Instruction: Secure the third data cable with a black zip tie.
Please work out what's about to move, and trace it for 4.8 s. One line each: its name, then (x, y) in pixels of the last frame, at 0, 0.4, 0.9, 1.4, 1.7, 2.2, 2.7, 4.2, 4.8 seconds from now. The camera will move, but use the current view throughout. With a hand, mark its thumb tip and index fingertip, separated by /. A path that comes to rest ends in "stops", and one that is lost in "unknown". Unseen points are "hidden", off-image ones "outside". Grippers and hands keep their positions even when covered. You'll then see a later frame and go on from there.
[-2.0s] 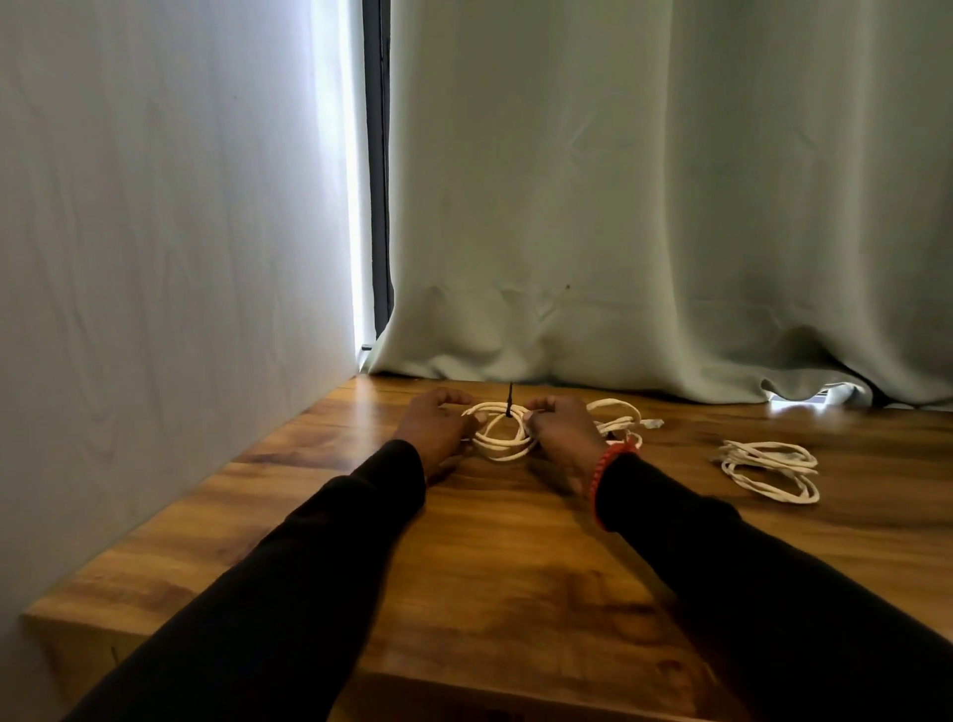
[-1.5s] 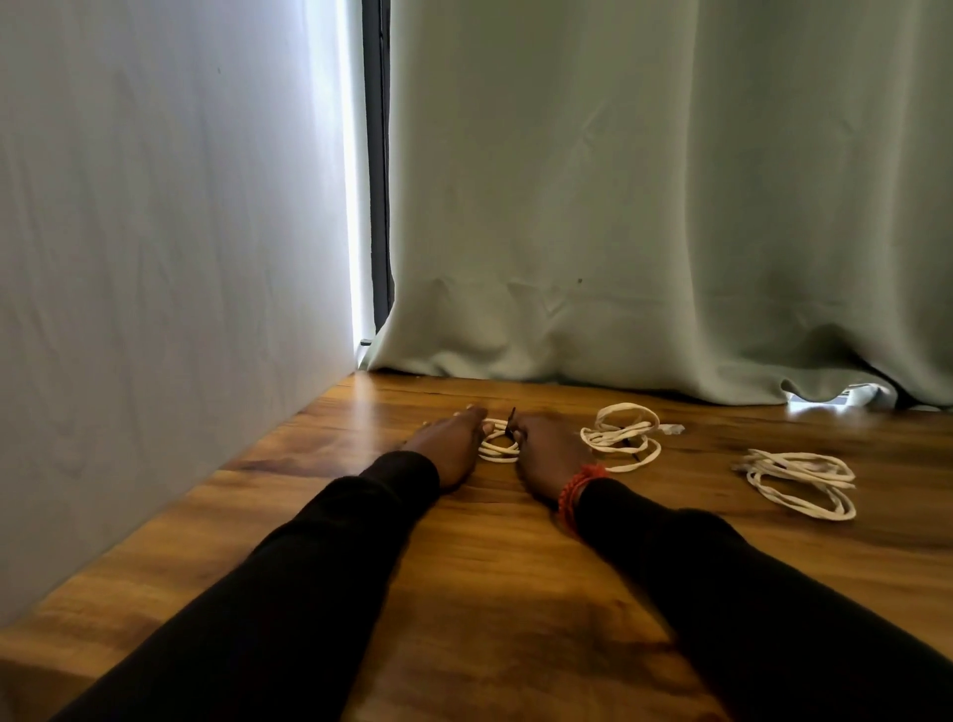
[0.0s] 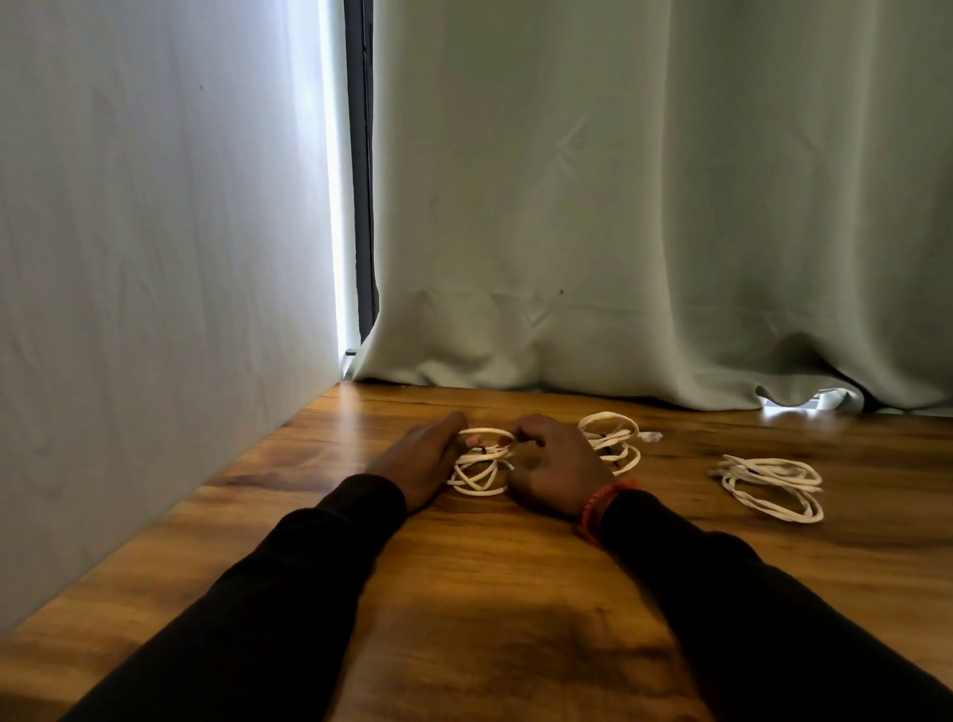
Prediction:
coiled white cable with black zip tie: (482, 462) (473, 474) (488, 472) (482, 462) (473, 442) (487, 431) (466, 438) (511, 472) (493, 459)
left hand: (473, 436)/(466, 446) (474, 494)/(472, 440) (464, 480)/(474, 470) (471, 434)/(476, 433) (455, 402)/(468, 430) (459, 387)/(478, 409) (436, 387)/(459, 399) (513, 415)/(509, 411) (496, 428)/(497, 418)
right hand: (502, 471)/(498, 435) (495, 483)/(484, 454) (489, 489)/(497, 468) (498, 477)/(493, 457) (498, 484)/(492, 443) (501, 406)/(495, 385) (485, 414)/(475, 400) (514, 408)/(508, 412) (507, 396)/(503, 404)

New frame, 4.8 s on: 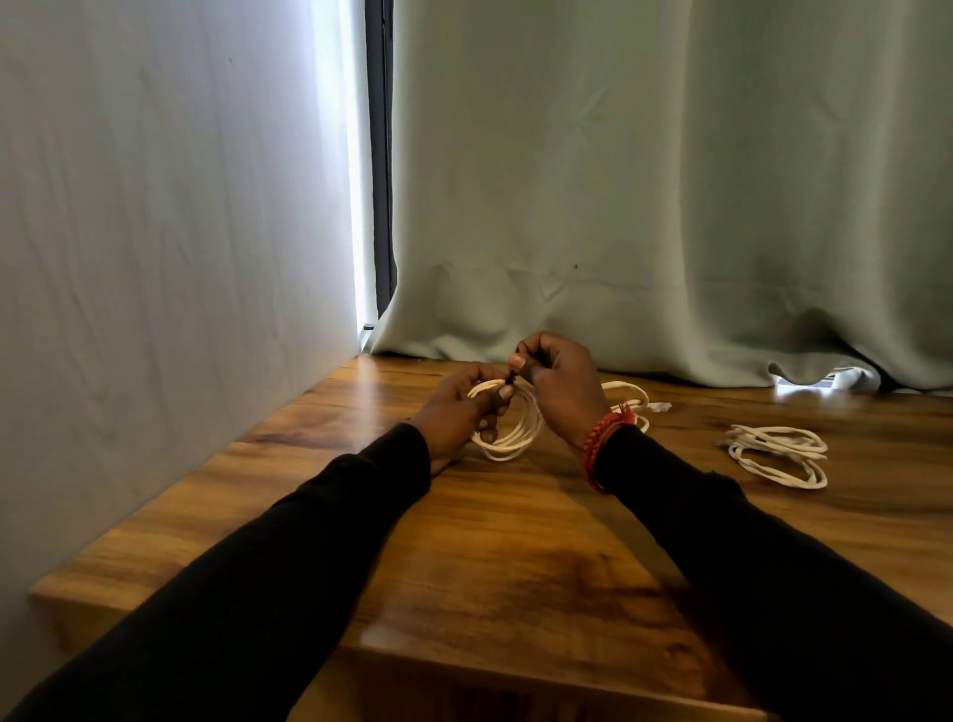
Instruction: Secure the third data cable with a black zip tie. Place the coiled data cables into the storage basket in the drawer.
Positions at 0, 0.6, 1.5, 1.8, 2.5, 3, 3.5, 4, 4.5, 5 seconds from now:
coiled white cable with black zip tie: (506, 418) (535, 434) (514, 424) (523, 428) (519, 438) (516, 422) stops
left hand: (509, 392)/(510, 383) (535, 405)/(535, 398) (509, 398)/(517, 389) (517, 403)/(522, 392) (506, 385)/(504, 397) (491, 355)/(505, 377) (508, 368)/(497, 348) (654, 410)/(625, 364) (811, 453)/(796, 398) (773, 451)/(771, 405)
right hand: (521, 362)/(516, 369) (538, 371)/(536, 374) (534, 365)/(523, 366) (530, 362)/(544, 346) (529, 395)/(525, 407) (556, 346)/(534, 364) (527, 373)/(539, 352) (691, 384)/(706, 342) (834, 433)/(842, 389) (801, 464)/(812, 424)

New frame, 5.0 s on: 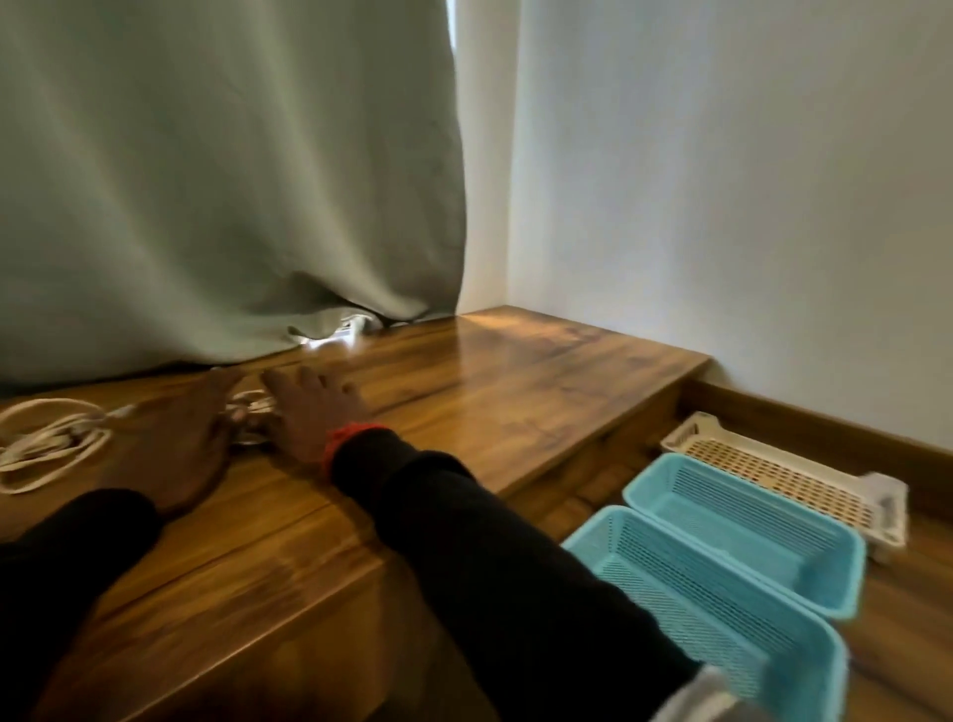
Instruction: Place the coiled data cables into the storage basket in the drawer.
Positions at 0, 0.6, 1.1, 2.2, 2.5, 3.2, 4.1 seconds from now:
coiled white cable with black strap: (250, 415) (259, 413) (258, 412) (678, 605) (639, 606) (637, 591) (637, 591)
left hand: (234, 419)/(231, 375) (246, 423)/(262, 413) (255, 423)/(259, 399) (660, 638)/(654, 590) (605, 595)/(611, 573) (508, 501)/(523, 442) (60, 486)/(18, 397)
right hand: (258, 422)/(273, 380) (253, 434)/(259, 404) (261, 425)/(274, 404) (684, 642)/(669, 591) (657, 643)/(637, 605) (567, 522)/(556, 473) (74, 473)/(53, 410)

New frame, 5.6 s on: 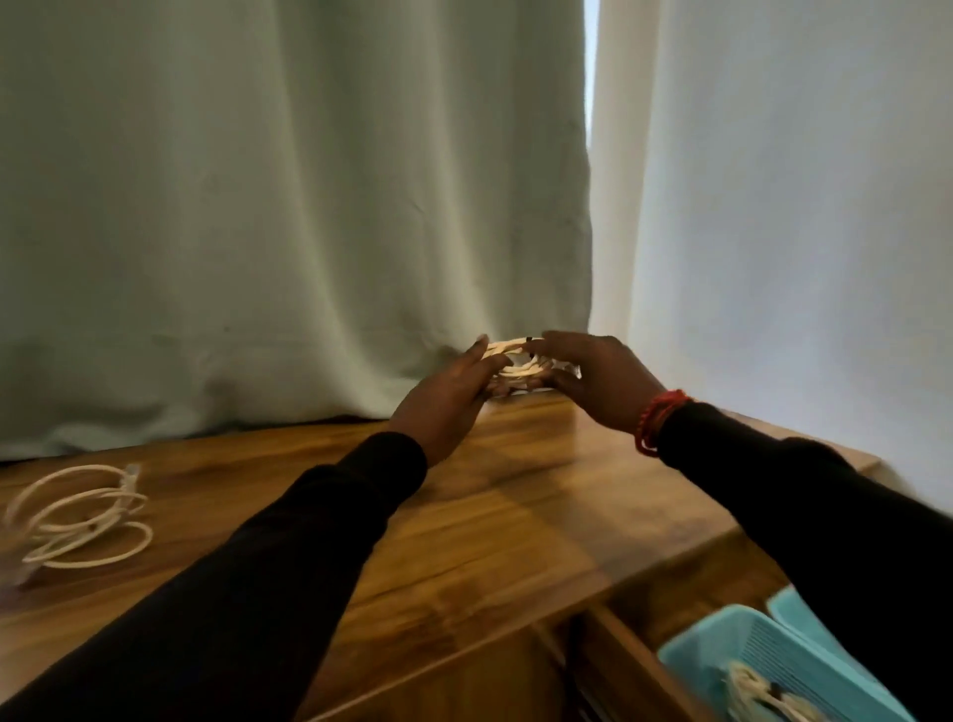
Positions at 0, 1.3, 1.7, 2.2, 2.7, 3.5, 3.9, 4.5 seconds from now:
coiled white cable with black zip tie: (80, 518) (80, 518) (80, 518) (80, 518) (80, 518) (123, 524) (192, 476) (742, 440)
small coiled white cable: (520, 363) (874, 654) (878, 638) stops
left hand: (492, 391)/(506, 361) (824, 642)/(851, 637) (831, 607)/(880, 591) (509, 439)/(532, 416) (30, 584)/outside (88, 545)/(111, 523) (168, 484)/(172, 485) (711, 450)/(719, 427)
right hand: (543, 376)/(528, 347) (909, 693)/(891, 669) (936, 686)/(878, 620) (560, 440)/(549, 408) (149, 569)/(116, 444) (119, 549)/(124, 517) (211, 490)/(203, 466) (789, 454)/(775, 442)

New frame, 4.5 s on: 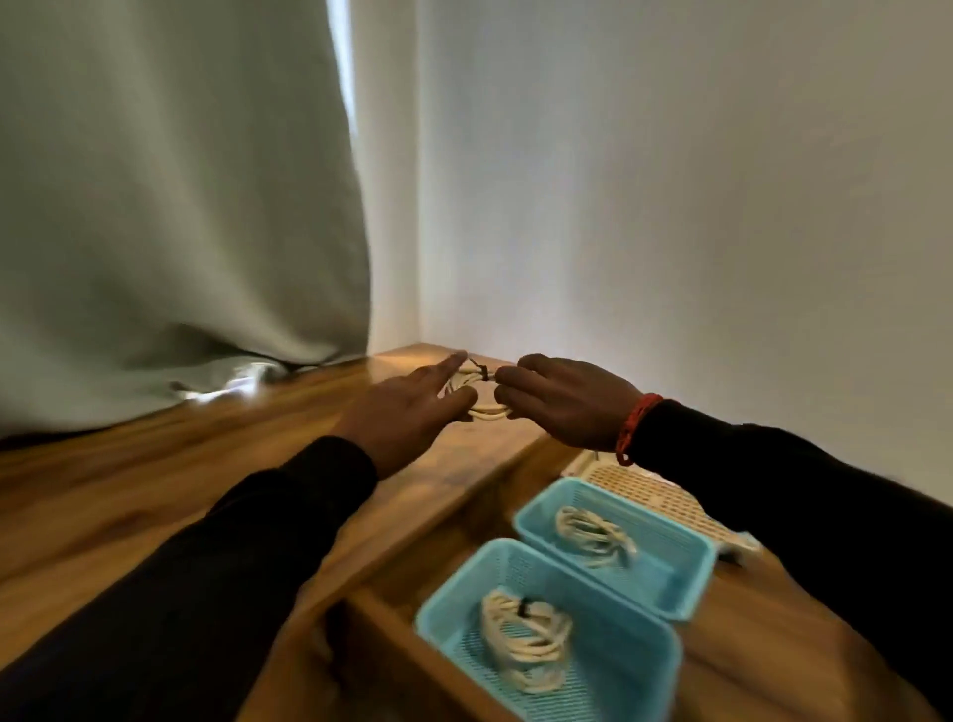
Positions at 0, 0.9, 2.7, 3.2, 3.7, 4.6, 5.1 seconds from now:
coiled white cable with black zip tie: (476, 392) (652, 451) (697, 499) (697, 499) (697, 499) hidden hidden
wooden desk drawer: (640, 610) (640, 610) hidden hidden hidden (508, 552) (486, 530)
left hand: (456, 405)/(464, 382) (631, 464)/(633, 459) unknown
right hand: (517, 398)/(508, 388) (686, 486)/(670, 463) unknown

